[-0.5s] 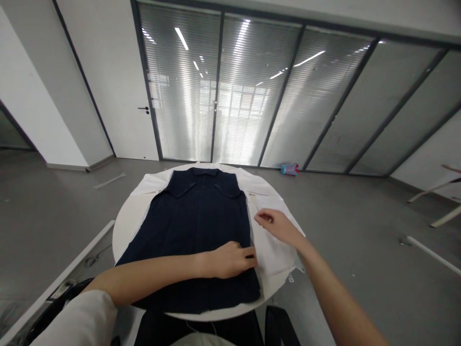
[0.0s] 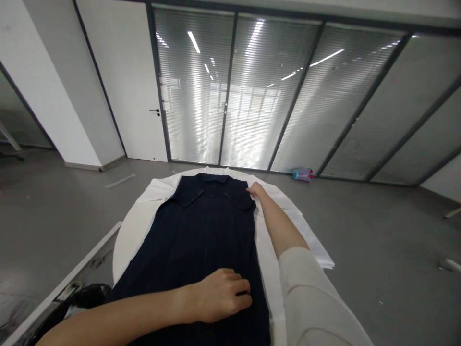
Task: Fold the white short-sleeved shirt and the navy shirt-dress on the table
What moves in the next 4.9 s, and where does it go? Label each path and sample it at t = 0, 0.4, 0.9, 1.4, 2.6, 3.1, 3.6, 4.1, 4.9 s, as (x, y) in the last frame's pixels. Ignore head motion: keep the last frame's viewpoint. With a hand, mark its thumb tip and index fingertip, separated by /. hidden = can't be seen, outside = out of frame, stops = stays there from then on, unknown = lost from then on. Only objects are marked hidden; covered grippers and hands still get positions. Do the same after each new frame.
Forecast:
navy shirt-dress: (205, 245) (201, 245) (196, 246) (194, 245) (195, 239) (196, 238) (196, 243) (191, 244) (188, 254)
left hand: (245, 304)/(245, 304) (224, 312)/(234, 311) (211, 319)/(219, 316) (202, 322)/(212, 315) (237, 280)/(240, 262) (235, 332)/(255, 322) (238, 340)/(256, 330) outside outside

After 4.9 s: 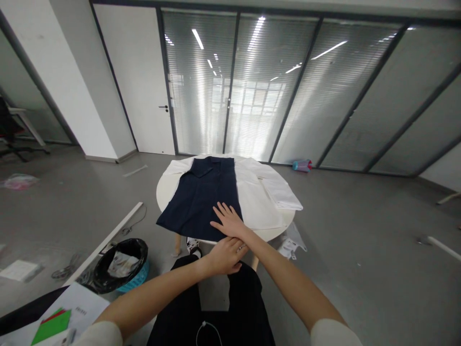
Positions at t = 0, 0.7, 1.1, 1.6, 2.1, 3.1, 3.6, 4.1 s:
navy shirt-dress: (207, 195) (208, 194) (209, 193) (213, 190) (214, 195) (216, 206) (217, 205) (218, 195)
left hand: (242, 265)/(249, 248) (177, 212)/(176, 206) (167, 218)/(162, 212) (181, 212)/(179, 202) (194, 162)/(189, 163) (218, 161)/(216, 163) (216, 163)/(217, 163) (220, 162)/(220, 163)

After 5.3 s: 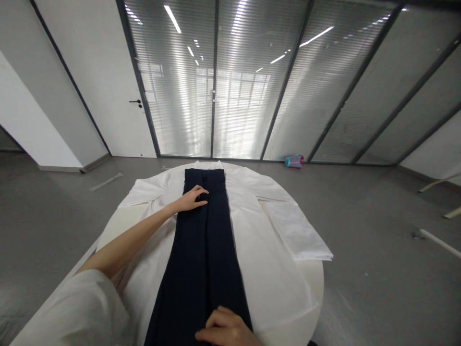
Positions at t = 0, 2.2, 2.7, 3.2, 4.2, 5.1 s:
navy shirt-dress: (204, 240) (198, 263) (196, 266) (196, 267) (202, 253) (203, 249)
left hand: (206, 201)/(208, 193) outside/(154, 344) outside outside (194, 232)/(190, 227) (206, 210)/(203, 213)
right hand: outside/(189, 340) outside unknown

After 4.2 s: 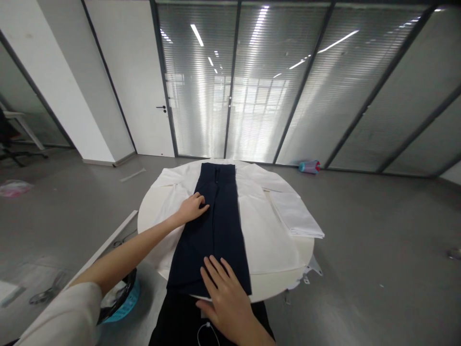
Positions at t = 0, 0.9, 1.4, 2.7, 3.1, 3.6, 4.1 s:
navy shirt-dress: (215, 219) (215, 220) (213, 222) (212, 222) (213, 219) (216, 196) (216, 198)
left hand: (209, 206)/(205, 204) (219, 194)/(216, 197) (228, 216)/(230, 203) (161, 280)/(182, 270) (168, 263)/(180, 262) (201, 198)/(197, 203) (197, 204)/(195, 198)
right hand: (197, 302)/(198, 270) (215, 263)/(217, 270) (209, 278)/(210, 248) (249, 300)/(237, 288) (249, 275)/(240, 277) (238, 197)/(241, 205) (237, 208)/(235, 201)

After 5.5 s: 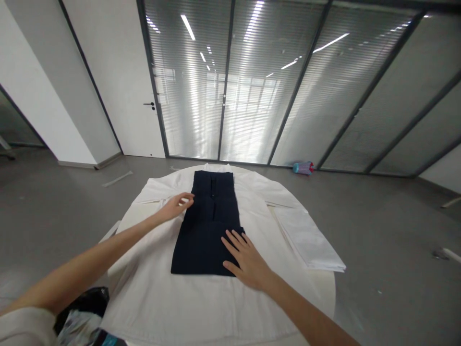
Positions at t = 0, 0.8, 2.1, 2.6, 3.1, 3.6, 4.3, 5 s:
navy shirt-dress: (211, 222) (210, 226) (211, 231) (212, 231) (211, 231) (212, 233) (212, 229) (212, 248)
left hand: (194, 203)/(195, 198) (199, 165)/(198, 167) (197, 199)/(195, 195) (197, 205)/(195, 199) (196, 207)/(193, 201) (210, 200)/(212, 193) (197, 192)/(196, 188) (169, 260)/(183, 261)
right hand: (224, 263)/(221, 238) (236, 223)/(231, 220) (234, 202)/(235, 200) (237, 206)/(235, 204) (236, 208)/(236, 209) (209, 198)/(214, 190) (230, 193)/(233, 187) (251, 261)/(244, 260)

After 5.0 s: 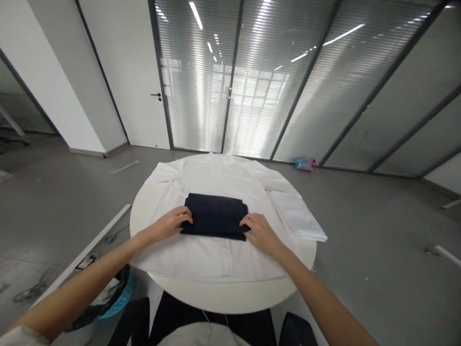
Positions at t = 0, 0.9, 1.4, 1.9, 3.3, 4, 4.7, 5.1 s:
navy shirt-dress: (215, 216) (213, 218) (214, 218) (214, 217) (215, 224) (216, 223) (216, 223) (241, 212)
left hand: (179, 223)/(191, 223) (209, 206)/(209, 196) (206, 208)/(203, 197) (196, 204)/(191, 198) (217, 206)/(221, 197) (187, 204)/(185, 200) (189, 206)/(187, 201) (217, 193)/(215, 180)
right hand: (246, 228)/(241, 226) (208, 208)/(210, 198) (231, 213)/(237, 202) (231, 207)/(236, 205) (211, 231)/(221, 211) (241, 223)/(249, 223) (238, 227)/(242, 219) (268, 220)/(273, 213)

